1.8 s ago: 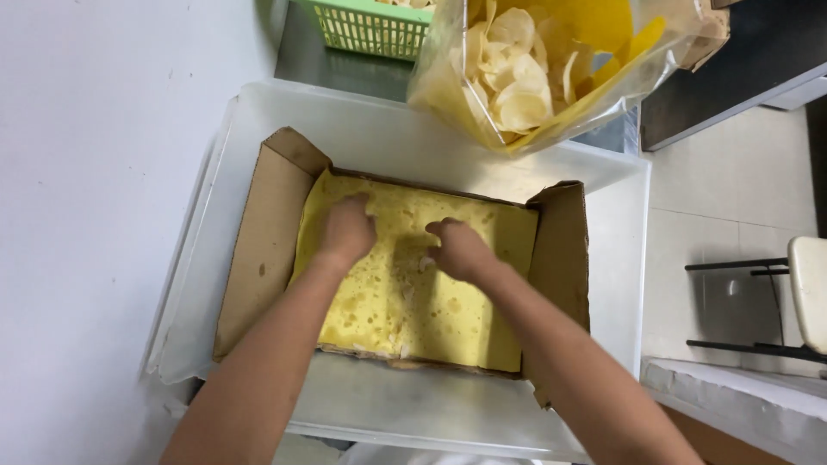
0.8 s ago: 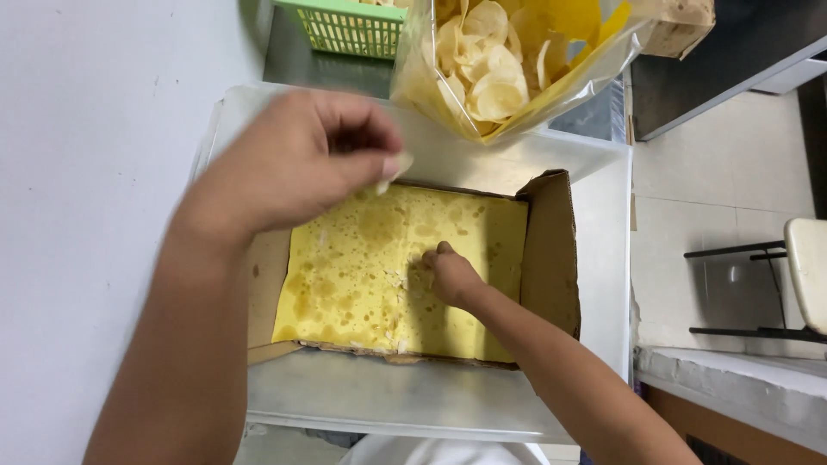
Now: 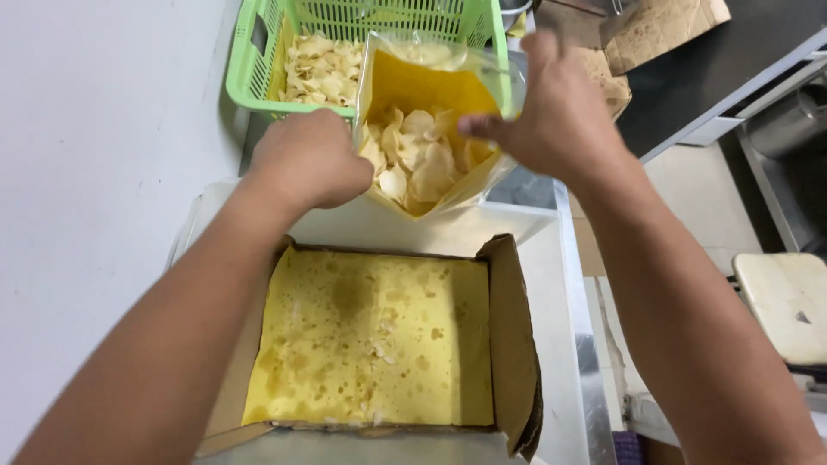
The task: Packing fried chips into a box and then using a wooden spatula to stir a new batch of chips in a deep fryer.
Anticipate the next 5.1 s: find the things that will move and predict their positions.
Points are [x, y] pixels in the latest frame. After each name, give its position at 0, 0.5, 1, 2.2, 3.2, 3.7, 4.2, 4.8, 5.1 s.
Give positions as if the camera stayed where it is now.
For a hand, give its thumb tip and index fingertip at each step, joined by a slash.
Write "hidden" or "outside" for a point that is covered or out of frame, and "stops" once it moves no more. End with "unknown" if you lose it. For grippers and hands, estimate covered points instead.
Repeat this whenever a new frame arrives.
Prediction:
clear plastic chip bag with yellow lining: [429, 127] [438, 100] [420, 119] [398, 116] hidden hidden [352, 109] [352, 108] [339, 106]
left hand: [358, 166]/[336, 173] [367, 81]/[375, 90] [336, 111]/[331, 136] [297, 103]/[310, 104] unknown
right hand: [457, 122]/[515, 50] [501, 76]/[510, 39] [490, 67]/[494, 44] unknown

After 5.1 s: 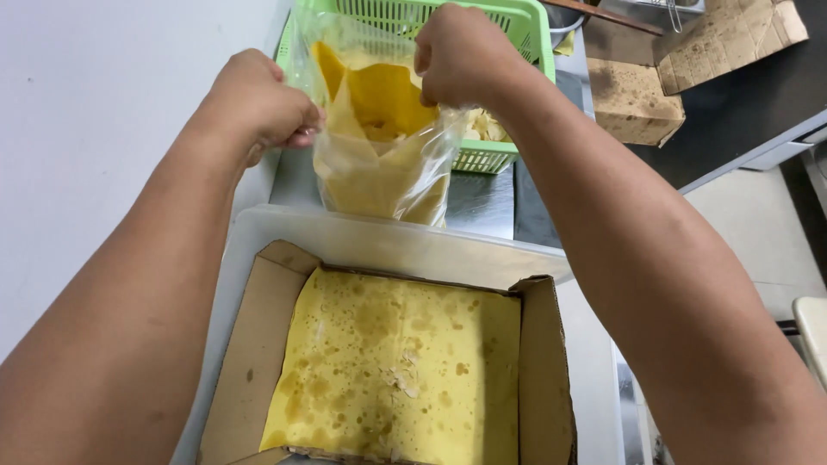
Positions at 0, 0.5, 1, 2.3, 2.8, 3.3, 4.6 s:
clear plastic chip bag with yellow lining: [382, 136] [349, 136] [354, 169] [354, 169] [354, 169] [354, 169] hidden
left hand: [314, 124]/[283, 82] [260, 99]/[200, 66] [323, 364]/[335, 334] outside [779, 366]/[781, 366] [767, 134]/[768, 155] [633, 36]/[642, 55]
right hand: [422, 106]/[421, 79] [416, 81]/[431, 56] [693, 297]/[692, 283] unknown

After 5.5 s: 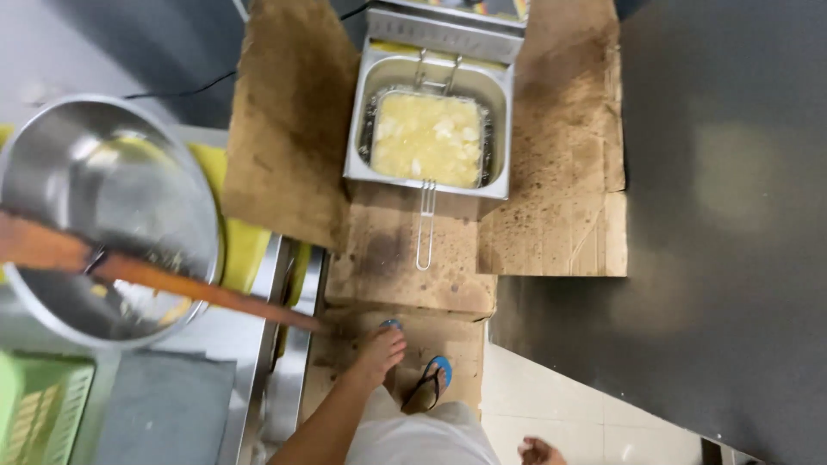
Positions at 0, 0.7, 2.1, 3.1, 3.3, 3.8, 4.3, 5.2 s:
long wooden spatula with mesh skimmer: [110, 265] [146, 275] [510, 218] [510, 211] [512, 220] [525, 226] [518, 241] [508, 218]
left hand: [397, 328]/[398, 325] [362, 323]/[342, 315] [434, 288]/[437, 272] [396, 303]/[427, 272] [395, 307]/[427, 270] [397, 311]/[429, 273] [407, 322]/[418, 297] [405, 323]/[417, 299]
right hand: [528, 442]/[526, 433] [489, 372]/[484, 354] [567, 300]/[569, 266] [564, 307]/[570, 270] [569, 313]/[575, 274] [601, 322]/[598, 281] [595, 340]/[593, 298] [569, 321]/[578, 279]

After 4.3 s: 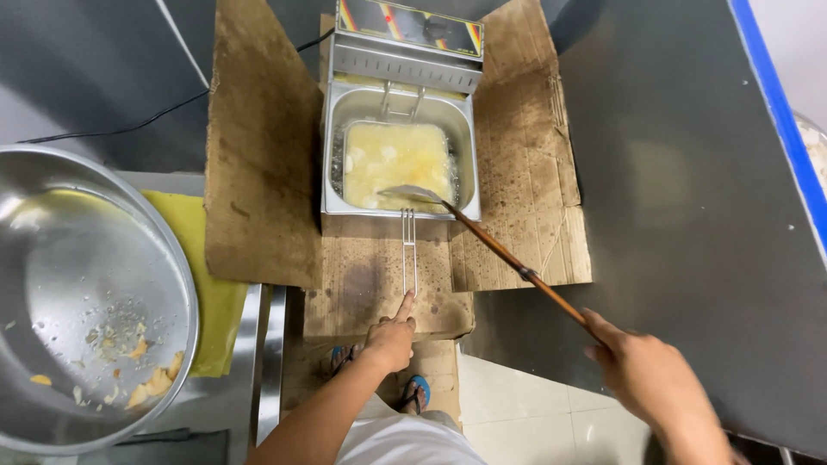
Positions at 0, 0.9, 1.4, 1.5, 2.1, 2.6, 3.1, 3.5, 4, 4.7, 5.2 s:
long wooden spatula with mesh skimmer: [527, 274] [518, 254] [486, 238] [500, 242] [474, 233] [501, 226] [532, 250] [492, 247] [496, 262] [479, 232] [483, 216]
right hand: [594, 351]/[584, 312] [569, 337]/[568, 296] [565, 319]/[530, 270] [574, 321]/[545, 273] [531, 304]/[514, 264] [545, 310]/[544, 263] [594, 338]/[588, 289] [542, 316]/[538, 279] [562, 331]/[551, 292] [532, 305]/[523, 273] [531, 289]/[522, 255]

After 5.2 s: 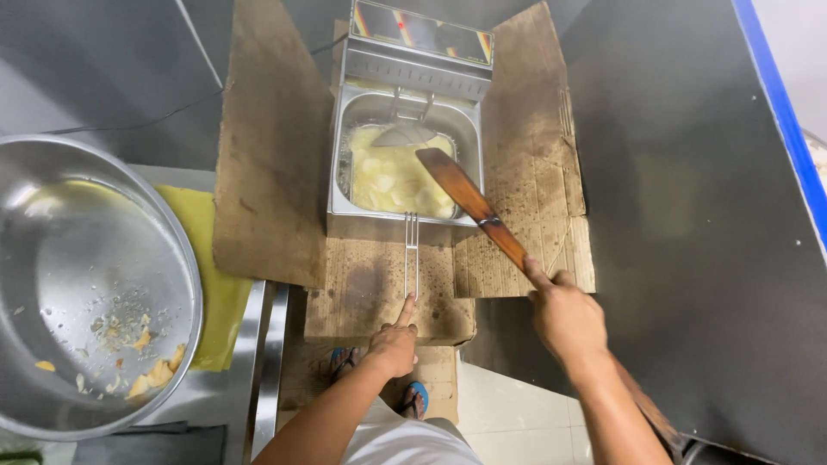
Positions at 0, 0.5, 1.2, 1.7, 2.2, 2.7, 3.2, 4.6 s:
long wooden spatula with mesh skimmer: [488, 222] [518, 249] [524, 266] [504, 261] [509, 272] [509, 288] [525, 302] [93, 313]
left hand: [413, 362]/[410, 338] [407, 362]/[411, 340] [408, 362]/[409, 339] [403, 362]/[408, 340] [406, 363]/[410, 342] [411, 362]/[411, 338] [397, 406]/[394, 398] outside
right hand: [534, 297]/[526, 263] [564, 333]/[563, 289] [557, 352]/[564, 314] [536, 340]/[542, 305] [550, 351]/[552, 314] [542, 373]/[546, 336] [552, 389]/[552, 349] [185, 386]/[170, 332]

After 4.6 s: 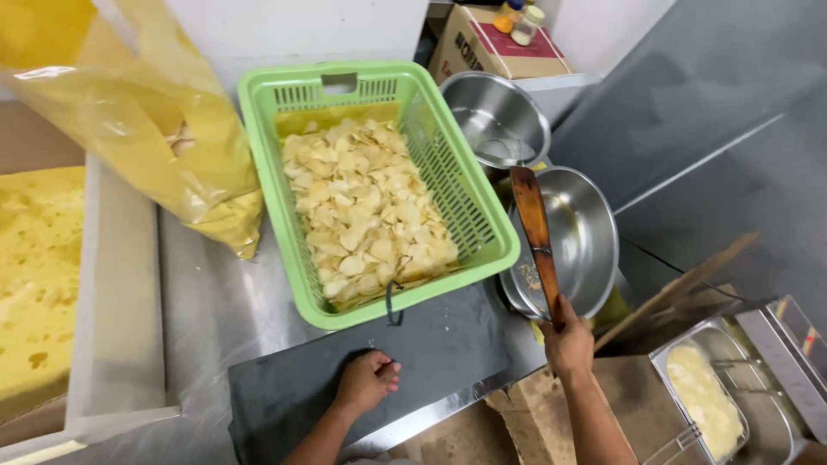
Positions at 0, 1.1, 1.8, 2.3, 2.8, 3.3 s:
green plastic basket: [372, 187] [383, 180] [520, 256] [406, 204] [191, 105] [185, 73]
batch of fried chips: [362, 209] [365, 203] [509, 302] [286, 258] outside outside
left hand: [398, 364]/[393, 371] [344, 432]/[343, 434] outside outside outside [38, 86]/outside
right hand: [541, 319]/[564, 295] [448, 260]/[417, 272] [608, 284]/[612, 306] unknown

